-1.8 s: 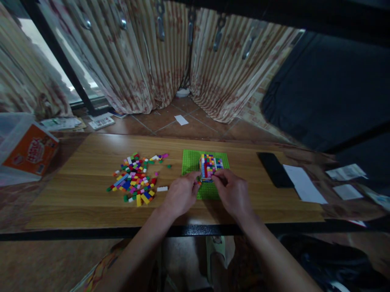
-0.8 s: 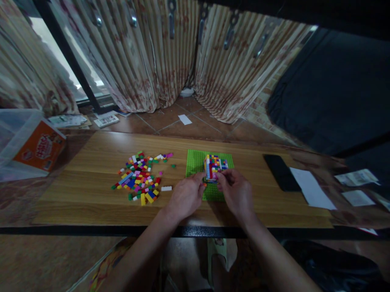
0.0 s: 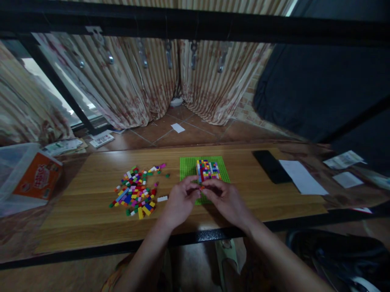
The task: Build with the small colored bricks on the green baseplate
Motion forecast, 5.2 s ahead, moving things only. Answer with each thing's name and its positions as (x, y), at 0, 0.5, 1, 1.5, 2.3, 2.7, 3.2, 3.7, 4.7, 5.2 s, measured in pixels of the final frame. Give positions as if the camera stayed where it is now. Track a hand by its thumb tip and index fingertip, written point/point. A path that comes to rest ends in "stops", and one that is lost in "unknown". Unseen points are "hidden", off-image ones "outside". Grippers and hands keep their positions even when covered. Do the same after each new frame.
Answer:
long white brick: (162, 199) (162, 199) (162, 199) (162, 199) (162, 199) (162, 200) (161, 201) (166, 194) (155, 203) (155, 203)
small orange brick: (200, 187) (215, 178) (211, 180) (211, 179) hidden hidden hidden hidden hidden hidden
left hand: (200, 192)/(202, 179) (196, 187)/(198, 179) (199, 190)/(203, 182) (199, 190)/(203, 182) (199, 191)/(204, 181) (160, 173)/(161, 166) (137, 173)/(136, 169) (152, 174)/(152, 169) (87, 178)/(86, 175) (75, 181)/(78, 179)
right hand: (203, 190)/(200, 188) (217, 181)/(215, 182) (212, 181)/(211, 181) (213, 177)/(212, 181) (214, 173)/(215, 177) (182, 197)/(180, 197) (162, 202)/(160, 205) (169, 196)/(165, 198) (158, 200)/(154, 201) (168, 171)/(156, 166)

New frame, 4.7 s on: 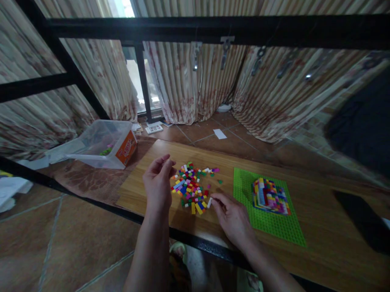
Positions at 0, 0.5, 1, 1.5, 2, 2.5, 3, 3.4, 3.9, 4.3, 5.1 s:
small green brick: (219, 182) hidden hidden hidden hidden hidden hidden (229, 187) (236, 186) stops
left hand: (174, 160)/(170, 157) (168, 160)/(165, 158) (170, 162)/(167, 159) (176, 163)/(173, 159) (178, 164)/(174, 160) (184, 164)/(178, 161) (220, 187)/(223, 186) (237, 187)/(234, 184) (245, 189)/(243, 184) (243, 190)/(244, 186) (239, 188)/(243, 183)
right hand: (215, 202)/(209, 200) (222, 176)/(210, 166) (213, 189)/(203, 182) (226, 188)/(220, 182) (218, 196)/(211, 192) (209, 194)/(205, 193) (221, 188)/(216, 188) (234, 190)/(231, 187) (250, 187)/(245, 183) stops

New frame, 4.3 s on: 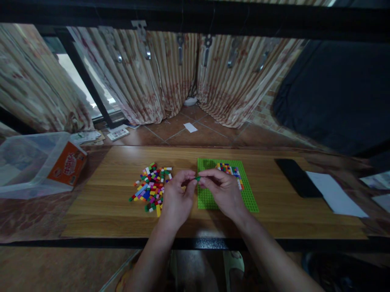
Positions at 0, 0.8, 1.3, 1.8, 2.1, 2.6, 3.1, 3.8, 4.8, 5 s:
small green brick: (197, 178) (198, 177) (197, 176) (198, 175) (197, 175) (195, 178) (201, 176) (245, 161) (228, 163) (227, 163)
left hand: (197, 181)/(198, 177) (194, 180)/(198, 175) (197, 180)/(199, 176) (197, 180)/(199, 177) (197, 180)/(197, 177) (196, 182)/(191, 180) (202, 180)/(199, 178) (219, 179)/(213, 175) (221, 177)/(215, 174) (221, 177)/(218, 175)
right hand: (200, 179)/(197, 176) (202, 177)/(198, 175) (200, 175)/(202, 173) (199, 176)/(202, 173) (199, 176)/(201, 173) (196, 179)/(199, 176) (207, 180)/(199, 172) (245, 164)/(242, 159) (231, 165)/(225, 163) (230, 165)/(225, 163)

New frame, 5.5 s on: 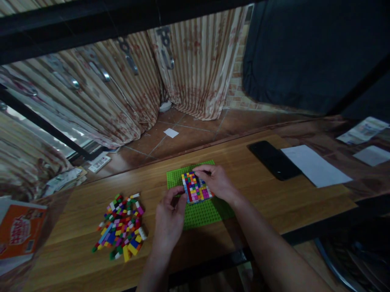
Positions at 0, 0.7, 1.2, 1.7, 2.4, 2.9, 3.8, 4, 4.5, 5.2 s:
left hand: (186, 194)/(186, 190) (186, 195)/(188, 191) (183, 197)/(186, 192) (184, 197)/(187, 194) (186, 197)/(187, 192) (186, 196)/(188, 192) (140, 200)/(145, 192) (77, 219)/(82, 214) (47, 241)/(48, 238) (44, 245)/(45, 240)
right hand: (195, 173)/(191, 173) (195, 174)/(192, 174) (195, 171)/(194, 172) (197, 169)/(195, 174) (194, 170)/(191, 176) (194, 170)/(191, 175) (160, 203)/(159, 202) (145, 236)/(141, 231) (151, 229)/(144, 226) (137, 250)/(136, 244)

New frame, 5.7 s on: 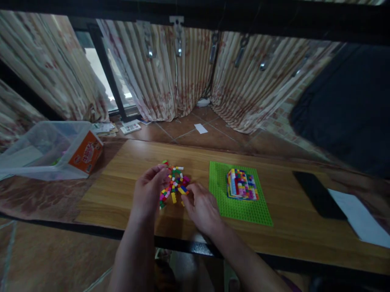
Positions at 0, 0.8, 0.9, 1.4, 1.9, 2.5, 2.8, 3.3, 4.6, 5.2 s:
small blue brick: (186, 192) (197, 181) (198, 181) (197, 180) (192, 187) (187, 194) stops
left hand: (171, 169)/(167, 168) (199, 184)/(201, 182) (199, 184)/(203, 182) (200, 183)/(202, 185) (190, 189)/(196, 191) (158, 183)/(163, 183) (153, 195)/(159, 192) (170, 188)/(175, 189) (203, 188)/(205, 176) (203, 188)/(206, 177)
right hand: (185, 195)/(184, 192) (201, 186)/(200, 180) (201, 185)/(199, 183) (201, 186)/(201, 180) (205, 187)/(204, 183) (205, 188)/(203, 186) (205, 188)/(203, 187) (202, 189)/(200, 188) (210, 184)/(206, 182) (209, 184)/(206, 183)

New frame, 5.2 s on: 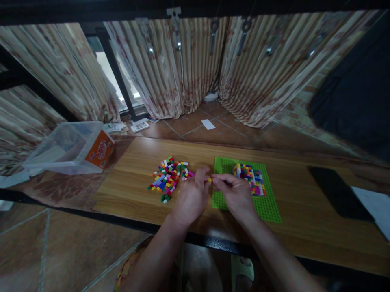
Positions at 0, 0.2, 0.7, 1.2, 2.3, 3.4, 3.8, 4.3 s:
small yellow brick: (210, 179) (211, 180) (217, 176) (263, 168) hidden hidden hidden hidden
left hand: (207, 182)/(210, 171) (208, 182)/(211, 172) (214, 179)/(215, 166) (226, 183)/(226, 174) (231, 186)/(234, 177) (231, 188)/(236, 181) (234, 190)/(240, 184) (231, 189)/(236, 181)
right hand: (213, 178)/(210, 177) (213, 177)/(211, 178) (218, 176)/(215, 174) (266, 168)/(263, 162) (256, 171)/(252, 160) (256, 169)/(249, 171) (256, 170)/(248, 171) (260, 161)/(253, 160)

